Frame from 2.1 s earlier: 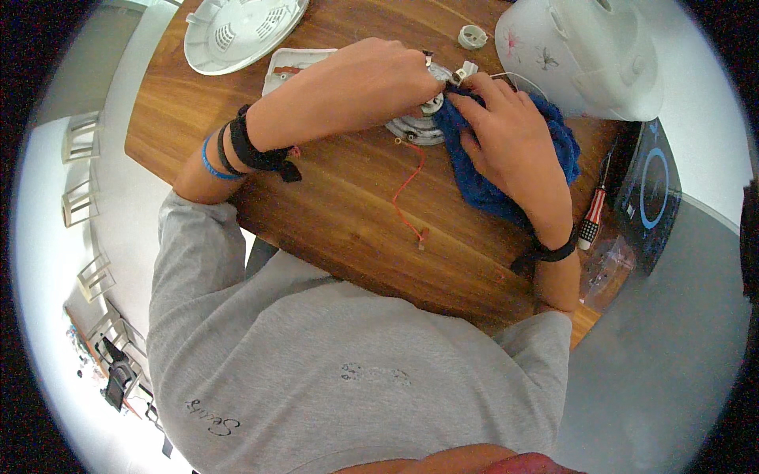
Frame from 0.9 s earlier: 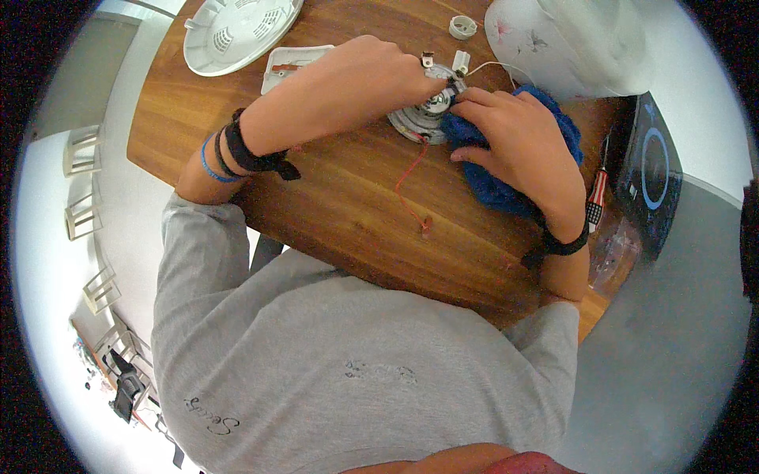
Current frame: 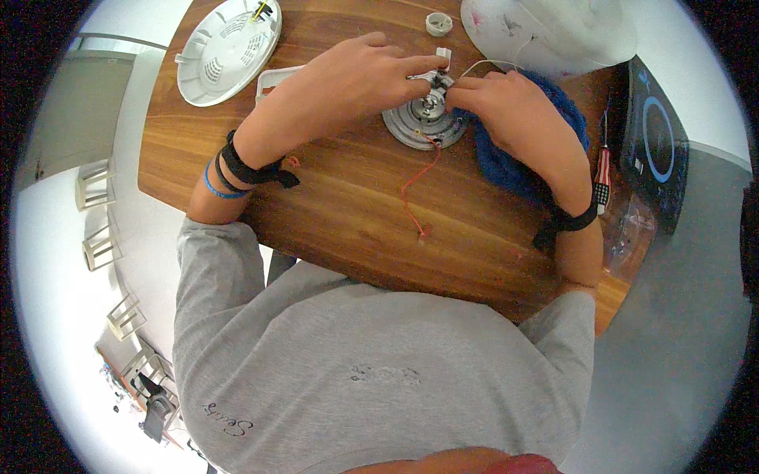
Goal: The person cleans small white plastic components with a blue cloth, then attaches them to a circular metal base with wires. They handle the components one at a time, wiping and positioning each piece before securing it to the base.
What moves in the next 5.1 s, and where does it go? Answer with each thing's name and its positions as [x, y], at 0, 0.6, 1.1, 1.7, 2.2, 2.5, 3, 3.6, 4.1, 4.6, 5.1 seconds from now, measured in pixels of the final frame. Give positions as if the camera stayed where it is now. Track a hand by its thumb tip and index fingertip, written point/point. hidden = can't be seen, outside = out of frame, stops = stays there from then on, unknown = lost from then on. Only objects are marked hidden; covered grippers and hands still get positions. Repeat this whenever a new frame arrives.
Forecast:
blue cloth: [519, 148] [521, 148] [516, 150] [504, 146] [515, 145] [515, 148] [515, 147] [527, 156] [520, 145] [535, 159] [524, 149]
round metal heating plate: [425, 113] [430, 119] [432, 126] [434, 130] [430, 116] [429, 117] [428, 121] [426, 121] [425, 121] [422, 112] [410, 100]
left hand: [392, 93]/[424, 85] [392, 98]/[430, 86] [395, 102]/[435, 92] [405, 114]/[430, 104] [395, 105]/[427, 91] [400, 109]/[427, 103] [398, 114]/[428, 108] [394, 115]/[424, 111] [395, 116]/[424, 113] [385, 114]/[412, 105] [381, 110]/[398, 92]
right hand: [469, 106]/[449, 101] [469, 105]/[458, 105] [478, 113]/[455, 90] [481, 93]/[468, 62] [491, 102]/[485, 74] [463, 103]/[452, 72] [480, 104]/[460, 80] [497, 122]/[473, 89] [466, 112]/[451, 70] [502, 140]/[476, 112] [491, 128]/[461, 106]

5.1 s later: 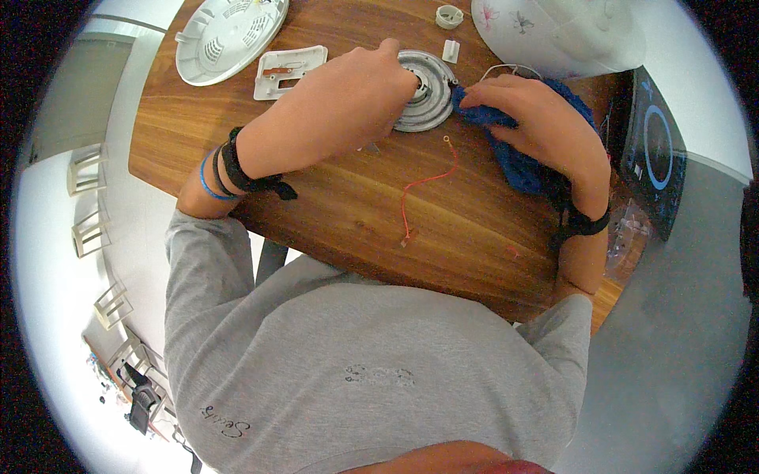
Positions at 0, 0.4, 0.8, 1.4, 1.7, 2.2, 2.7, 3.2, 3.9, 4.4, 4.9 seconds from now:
blue cloth: [528, 148] [529, 133] [520, 130] [513, 146] [517, 147] [515, 140] [519, 141] [534, 154] [527, 147] [531, 130] [531, 144]
round metal heating plate: [415, 91] [411, 93] [412, 90] [426, 96] [433, 102] stops
left hand: [385, 99]/[403, 82] [392, 102]/[397, 87] [393, 101]/[395, 95] [396, 110]/[418, 94] [399, 95]/[431, 93] [402, 96]/[436, 97] [409, 97]/[419, 93] [405, 103]/[420, 93] [407, 127]/[431, 105] [407, 127]/[440, 93] [394, 127]/[441, 88]
right hand: [496, 126]/[467, 101] [472, 139]/[442, 129] [453, 142]/[423, 129] [479, 101]/[467, 73] [484, 91]/[478, 64] [456, 91]/[445, 65] [460, 89]/[441, 70] [488, 125]/[469, 102] [493, 128]/[468, 105] [472, 144]/[443, 120] [492, 125]/[472, 105]

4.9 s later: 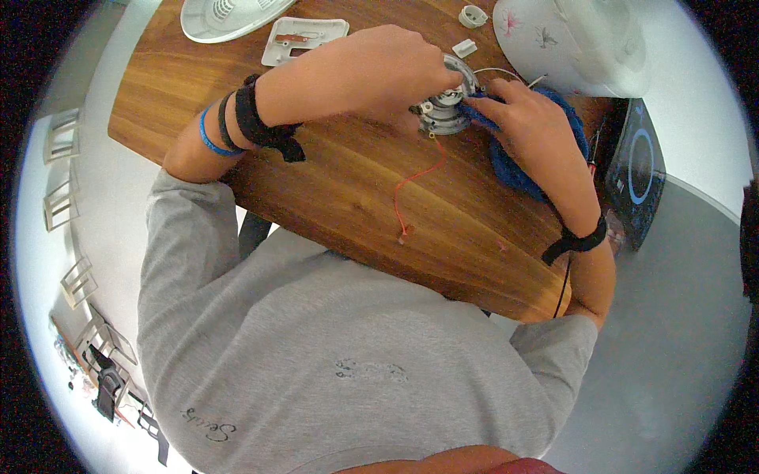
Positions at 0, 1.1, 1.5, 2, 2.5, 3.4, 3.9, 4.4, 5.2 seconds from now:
blue cloth: [528, 145] [524, 144] [521, 140] [528, 135] [530, 140] [528, 150] [540, 148] [544, 150] [537, 148]
round metal heating plate: [441, 94] [441, 97] [439, 102] [442, 102] [441, 100] [446, 101] [445, 98] [453, 102] [457, 108]
metal switch bracket with white wire: hidden hidden hidden hidden hidden hidden hidden [450, 69] [470, 72]
left hand: [399, 110]/[451, 79] [404, 95]/[412, 81] [404, 109]/[413, 85] [401, 114]/[441, 87] [413, 120]/[445, 90] [423, 121]/[442, 88] [402, 93]/[441, 87] [497, 105]/[479, 83] [487, 89]/[508, 43]
right hand: [493, 122]/[477, 100] [486, 97]/[470, 77] [494, 127]/[479, 108] [484, 131]/[475, 118] [476, 134]/[459, 115] [494, 117]/[481, 99] [461, 130]/[472, 97] [462, 124]/[470, 94] [490, 121]/[478, 95]

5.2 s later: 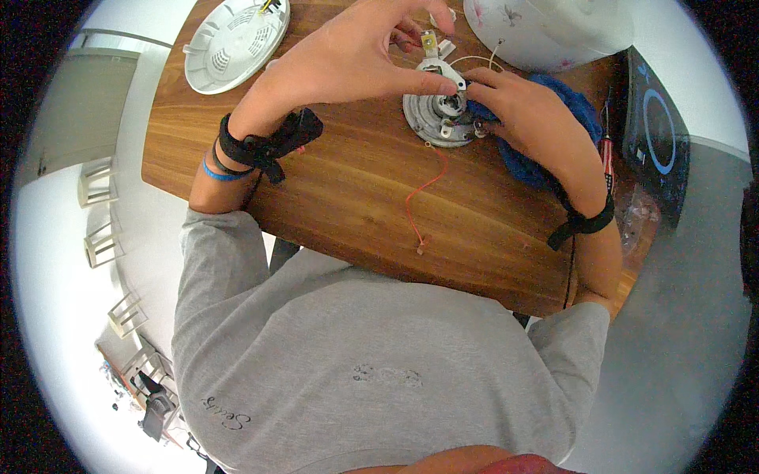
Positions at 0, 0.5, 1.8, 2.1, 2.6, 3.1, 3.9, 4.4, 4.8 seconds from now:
round metal heating plate: [442, 109] [445, 107] [430, 96] stops
metal switch bracket with white wire: [439, 70] [449, 64] [508, 75] stops
left hand: [452, 81]/[457, 31] [427, 76]/[467, 70] [408, 110]/[440, 86] [402, 117]/[436, 87] [392, 119]/[440, 93] [394, 115]/[443, 92] [392, 112]/[438, 96] stops
right hand: [487, 116]/[469, 93] [493, 101]/[468, 87] [495, 140]/[472, 107] [486, 130]/[462, 90] [491, 129]/[458, 108] [494, 134]/[462, 109] [492, 113]/[480, 91] [486, 123]/[480, 100] [487, 122]/[478, 102]

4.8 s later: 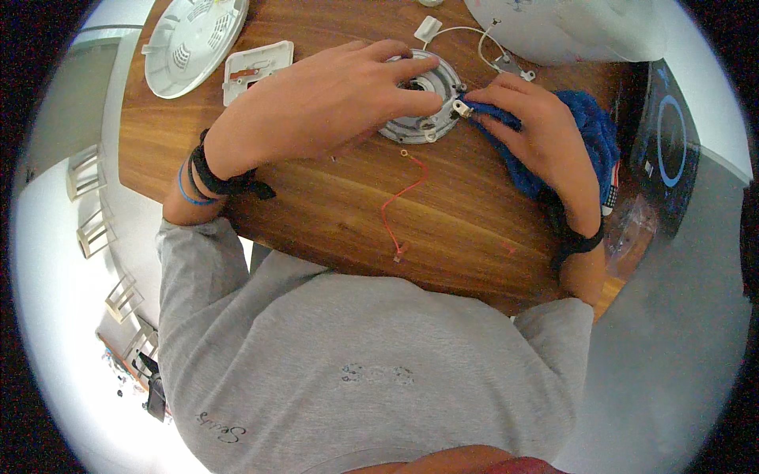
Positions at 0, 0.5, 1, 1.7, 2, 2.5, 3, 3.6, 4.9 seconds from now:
blue cloth: [557, 140] [556, 138] [550, 144] [555, 139] [554, 141] [553, 137] [538, 146] [531, 144] [515, 160]
right hand: [483, 120]/[474, 97] [487, 127]/[476, 103] [501, 128]/[488, 96] [499, 135]/[478, 104] [501, 121]/[479, 86] [491, 162]/[458, 138] [492, 124]/[480, 94] [476, 129]/[461, 96] [492, 142]/[487, 110]

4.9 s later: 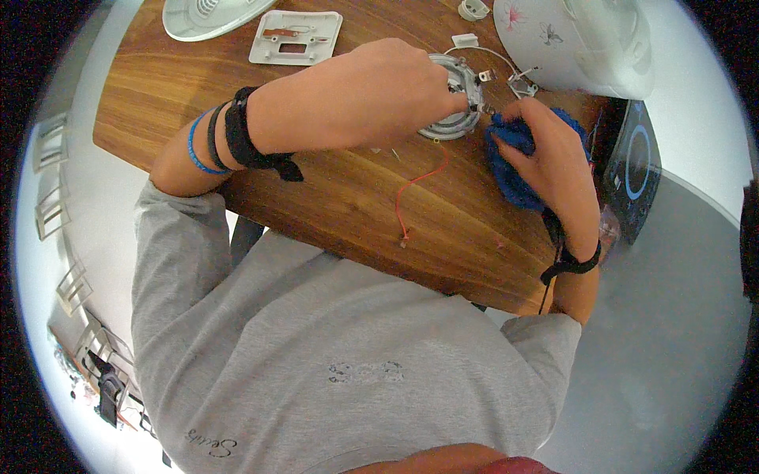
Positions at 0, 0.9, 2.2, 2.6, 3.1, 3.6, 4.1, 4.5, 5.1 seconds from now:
blue cloth: [524, 160] [521, 151] [527, 143] [527, 148] [526, 148] [531, 151] [530, 150] [527, 150] [546, 145]
round metal heating plate: [444, 97] [451, 96] [438, 106] [437, 111] [441, 111] stops
left hand: [416, 105]/[461, 97] [433, 106]/[455, 96] [412, 92]/[450, 98] [418, 96]/[430, 92] [422, 103]/[428, 102] [418, 104]/[455, 110] [418, 110]/[460, 108] [415, 111]/[458, 108] [417, 106]/[453, 112]
right hand: [504, 142]/[506, 114] [496, 118]/[503, 99] [498, 90]/[494, 69] [494, 124]/[479, 102] [508, 115]/[504, 90] [496, 119]/[507, 101] [481, 111]/[492, 85] [490, 106]/[491, 86] [543, 92]/[540, 67]

